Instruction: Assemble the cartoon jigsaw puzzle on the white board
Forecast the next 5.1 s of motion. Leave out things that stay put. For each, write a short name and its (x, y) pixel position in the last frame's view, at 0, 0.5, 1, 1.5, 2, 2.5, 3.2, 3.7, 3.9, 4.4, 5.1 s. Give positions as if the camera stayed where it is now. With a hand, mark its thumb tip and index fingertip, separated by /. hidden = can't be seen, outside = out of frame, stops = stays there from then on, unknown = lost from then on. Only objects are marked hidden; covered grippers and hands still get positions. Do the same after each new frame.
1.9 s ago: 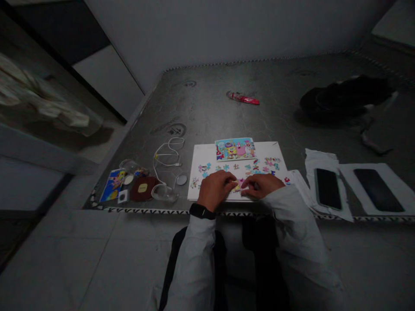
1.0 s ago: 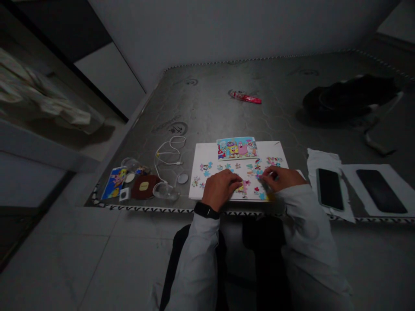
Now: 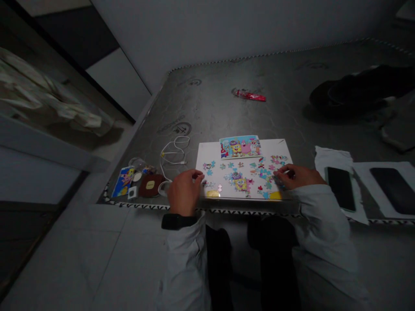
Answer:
small pale jigsaw piece: (200, 178) (200, 178) (200, 180) (206, 180) (233, 181) (238, 183) (240, 191) (240, 191) stops
left hand: (202, 177)/(202, 177) (190, 187)/(192, 185) (198, 184)/(195, 182) (204, 181)/(207, 178) (234, 180)/(235, 182) (238, 182)/(239, 187) (240, 191)/(236, 195) (239, 192)/(236, 195) (241, 191)/(236, 195) (242, 193)/(235, 194) (228, 183)/(222, 187)
right hand: (275, 174)/(279, 176) (272, 173)/(276, 176) (269, 174)/(273, 175) (266, 175)/(269, 177) (245, 183)/(245, 184) (246, 181)/(247, 187) (249, 191)/(251, 188) stops

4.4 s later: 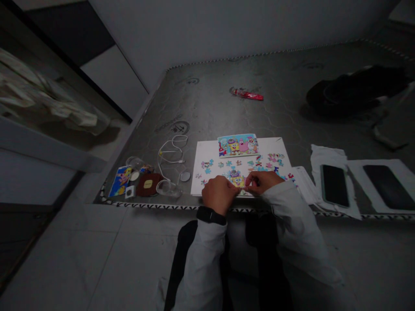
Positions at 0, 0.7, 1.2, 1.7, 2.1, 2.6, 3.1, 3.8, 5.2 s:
multicolored jigsaw piece: (205, 164) (205, 164) (205, 164) (205, 164) (205, 164) (206, 164) (204, 164) (206, 168) (226, 175)
left hand: (240, 190)/(233, 191) (226, 181)/(221, 185) (193, 180)/(192, 181) (200, 172)/(198, 169) (206, 168)/(207, 161) (207, 168)/(208, 163) (202, 165)/(205, 161) (210, 168)/(209, 166) (227, 174)/(227, 173)
right hand: (246, 189)/(249, 187) (247, 187)/(248, 185) (253, 178)/(256, 178) stops

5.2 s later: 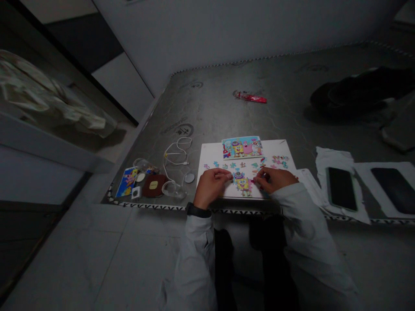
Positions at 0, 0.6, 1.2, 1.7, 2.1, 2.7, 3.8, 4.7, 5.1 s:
multicolored jigsaw piece: (231, 177) (236, 188) (238, 192) stops
left hand: (231, 176)/(231, 175) (236, 188)/(236, 191) (238, 193)/(235, 198) (238, 193)/(236, 198) (239, 192)/(237, 197) (244, 188)/(234, 193) (243, 191)/(234, 193) (224, 172)/(221, 174) (227, 173)/(227, 172)
right hand: (255, 179)/(259, 180) (253, 180)/(256, 181) (246, 191)/(250, 188) (246, 191)/(250, 188) (246, 191)/(250, 188) (245, 191)/(249, 188) (246, 191)/(249, 188) (254, 190)/(256, 182) (252, 194)/(250, 180)

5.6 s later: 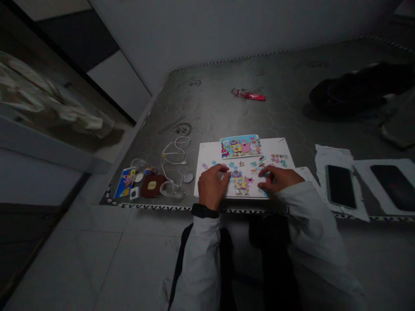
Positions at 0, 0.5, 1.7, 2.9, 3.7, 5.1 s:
left hand: (228, 174)/(228, 172) (242, 186)/(241, 177) (246, 186)/(243, 179) (239, 175)/(237, 175) (240, 175)/(238, 176) (232, 170)/(231, 170)
right hand: (261, 185)/(261, 178) (288, 170)/(289, 172) (290, 184)/(302, 187) (290, 176)/(296, 176) (289, 168)/(284, 160) (261, 188)/(263, 182)

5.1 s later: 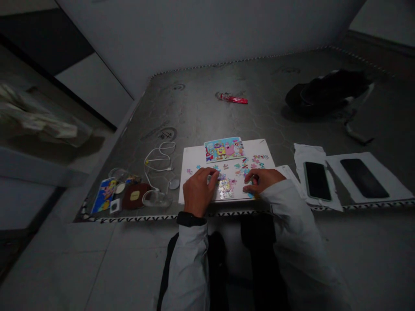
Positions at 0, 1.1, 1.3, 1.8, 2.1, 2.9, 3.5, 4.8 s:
left hand: (216, 173)/(216, 174) (183, 177)/(183, 175) (190, 182)/(187, 183) (192, 190)/(189, 190) (193, 193)/(189, 191) (190, 193)/(191, 189) (191, 191)/(188, 188) (192, 194)/(192, 188)

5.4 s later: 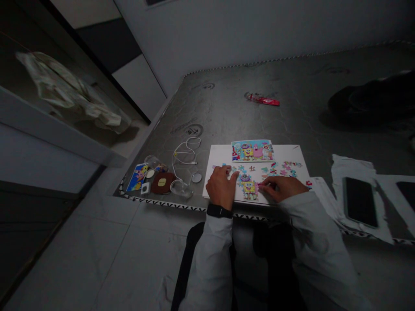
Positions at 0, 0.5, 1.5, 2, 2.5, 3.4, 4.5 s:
left hand: (236, 173)/(230, 169) (235, 172)/(231, 170) (225, 170)/(223, 165) (224, 169)/(223, 166) (223, 170)/(223, 167) (223, 169)/(222, 167) (222, 167)/(225, 163)
right hand: (262, 187)/(262, 188) (261, 186)/(261, 187) (261, 185)/(261, 187) (262, 185)/(262, 187) (267, 184)/(267, 187) (298, 176)/(299, 180) (275, 176)/(275, 174)

